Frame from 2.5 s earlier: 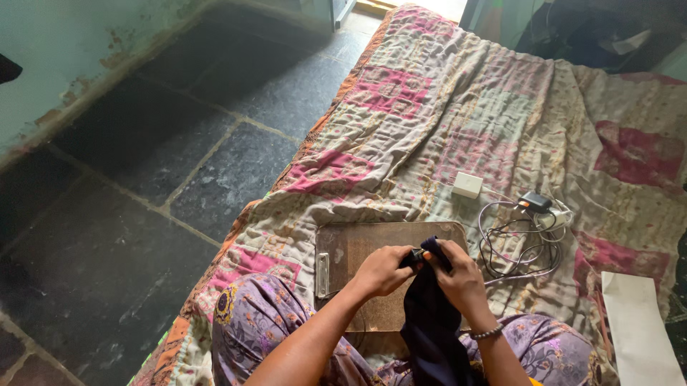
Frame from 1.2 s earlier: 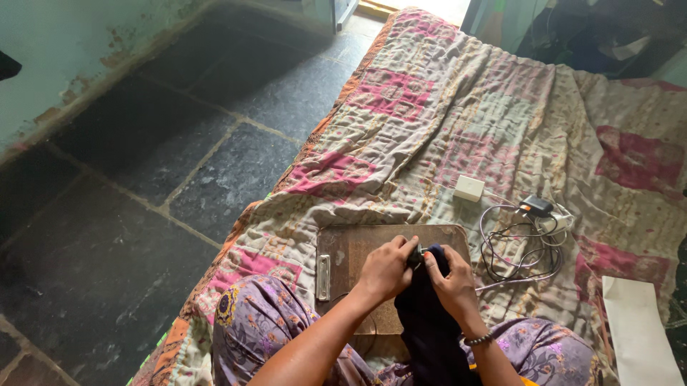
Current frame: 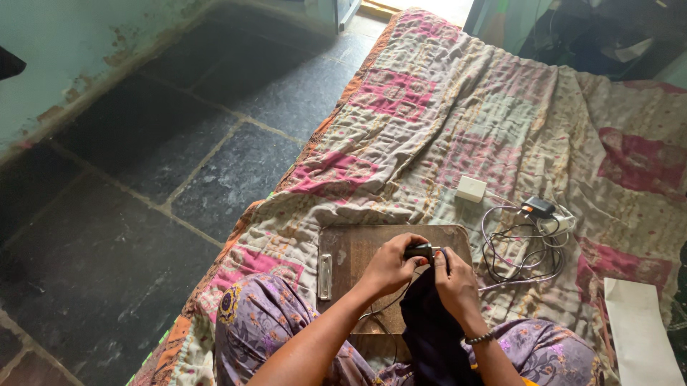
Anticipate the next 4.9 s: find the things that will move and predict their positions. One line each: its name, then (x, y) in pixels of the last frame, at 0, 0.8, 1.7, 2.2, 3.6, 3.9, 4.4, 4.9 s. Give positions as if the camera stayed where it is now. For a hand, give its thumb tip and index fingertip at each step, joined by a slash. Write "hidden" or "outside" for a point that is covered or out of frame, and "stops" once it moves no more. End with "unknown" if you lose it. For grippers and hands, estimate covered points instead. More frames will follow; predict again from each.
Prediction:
right hand: (439, 253)/(436, 258) (430, 252)/(438, 246) (440, 245)/(442, 258) (445, 244)/(444, 246) (449, 245)/(446, 247) (429, 253)/(432, 246) (434, 252)/(438, 249) (439, 251)/(439, 251)

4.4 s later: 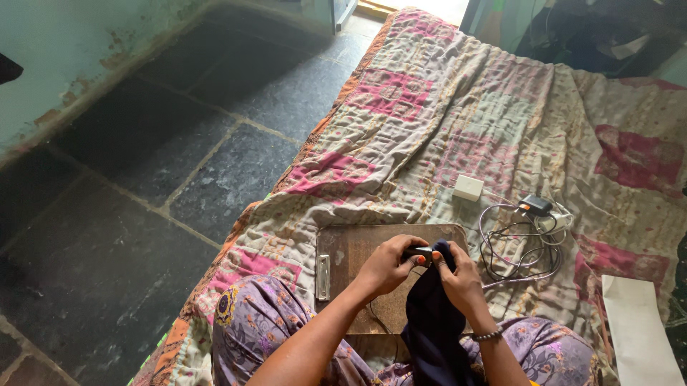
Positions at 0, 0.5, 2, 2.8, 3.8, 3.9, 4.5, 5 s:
black charger with thin cable: (418, 254) (423, 256) (418, 247) (415, 239) (420, 248) (421, 249) (435, 257) (435, 264)
left hand: (419, 260)/(424, 244) (427, 262)/(429, 247) (425, 250)/(425, 239) (423, 247)/(419, 230) (426, 253)/(424, 236) (426, 259)/(425, 242) (421, 247)/(436, 243) (437, 283)/(444, 253)
right hand: (434, 252)/(438, 249) (439, 251)/(440, 251) (438, 251)/(438, 251) (444, 244)/(445, 246) (457, 239)/(452, 249) (449, 243)/(445, 242) (451, 245)/(435, 251) (444, 252)/(431, 253)

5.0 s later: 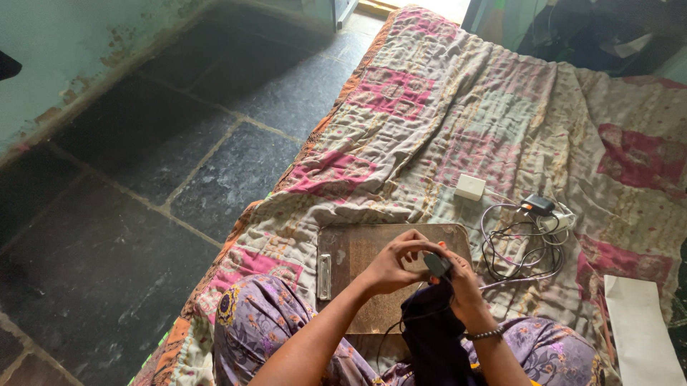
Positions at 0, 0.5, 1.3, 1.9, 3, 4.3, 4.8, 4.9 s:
black charger with thin cable: (436, 264) (418, 245) (415, 246) (402, 223) (387, 231) (293, 206) (412, 243) (417, 253)
dark navy cloth: (433, 330) (440, 315) (434, 318) (435, 319) (438, 319) (464, 318) (450, 320) (442, 320)
left hand: (437, 282)/(445, 253) (415, 253)/(417, 238) (422, 255)/(424, 233) (407, 227)/(408, 218) (400, 231)/(405, 224) (277, 185)/(266, 195) (417, 253)/(418, 214) (424, 266)/(428, 226)
right hand: (445, 252)/(431, 253) (442, 249)/(447, 240) (426, 261)/(433, 253) (430, 254)/(431, 248) (445, 247)/(447, 247) (518, 237)/(511, 235) (458, 249)/(474, 234) (427, 262)/(438, 244)

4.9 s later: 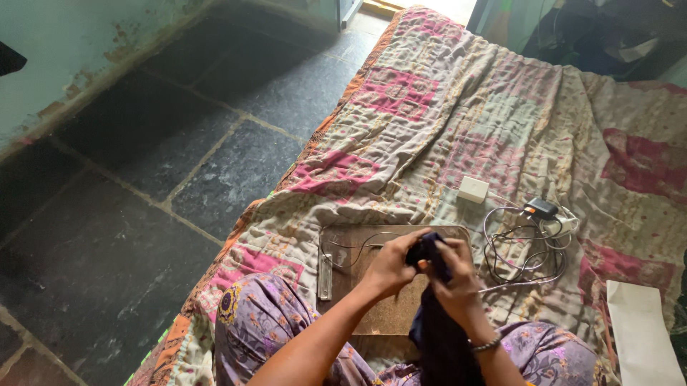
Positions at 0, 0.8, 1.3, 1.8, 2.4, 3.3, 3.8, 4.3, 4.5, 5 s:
black charger with thin cable: (415, 252) (411, 256) (408, 254) (398, 234) (417, 242) (420, 250) (417, 250) (416, 252) (420, 254) (416, 245)
left hand: (423, 265)/(427, 225) (418, 268)/(412, 210) (411, 270)/(410, 219) (407, 233)/(404, 219) (418, 241)/(413, 232) (429, 257)/(417, 250) (428, 256)/(414, 249) (424, 258)/(411, 253) (428, 261)/(414, 255) (423, 247)/(414, 243)
right hand: (426, 261)/(436, 243) (427, 260)/(433, 251) (424, 278)/(425, 243) (436, 255)/(439, 240) (433, 255)/(445, 244) (441, 251)/(443, 249) (455, 245)/(446, 248) (435, 252)/(436, 252) (440, 254)/(439, 250) (458, 243)/(453, 248)

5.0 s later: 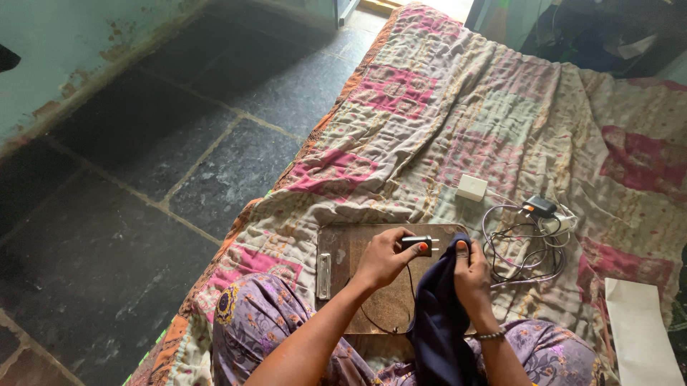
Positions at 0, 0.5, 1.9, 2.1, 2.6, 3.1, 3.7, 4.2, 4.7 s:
left hand: (424, 247)/(415, 243) (426, 252)/(416, 249) (421, 250)/(418, 250) (421, 247)/(421, 248) (424, 247)/(420, 250) (421, 242)/(421, 243) (428, 245)/(425, 234) stops
right hand: (458, 243)/(453, 248) (437, 251)/(435, 251) (422, 265)/(434, 256) (424, 262)/(434, 250) (424, 264)/(431, 256) (419, 266)/(424, 262) (451, 246)/(443, 252) (437, 251)/(430, 249) (456, 243)/(447, 251)

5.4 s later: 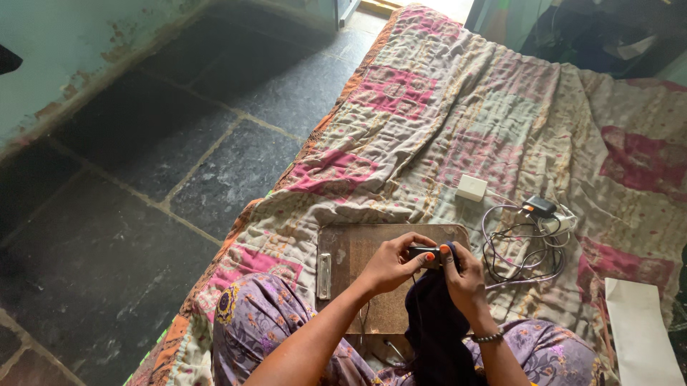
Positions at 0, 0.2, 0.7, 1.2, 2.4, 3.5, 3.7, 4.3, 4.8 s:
left hand: (430, 257)/(432, 247) (433, 256)/(434, 246) (433, 255)/(429, 240) (427, 266)/(424, 242) (422, 271)/(430, 245) (421, 259)/(423, 233) (421, 263)/(424, 240) (422, 275)/(425, 254) (422, 269)/(427, 251)
right hand: (444, 248)/(440, 254) (445, 248)/(441, 258) (442, 249)/(438, 252) (442, 246)/(441, 257) (443, 245)/(446, 260) (439, 251)/(445, 243) (432, 257)/(438, 244) (429, 264)/(433, 254) (434, 254)/(436, 251)

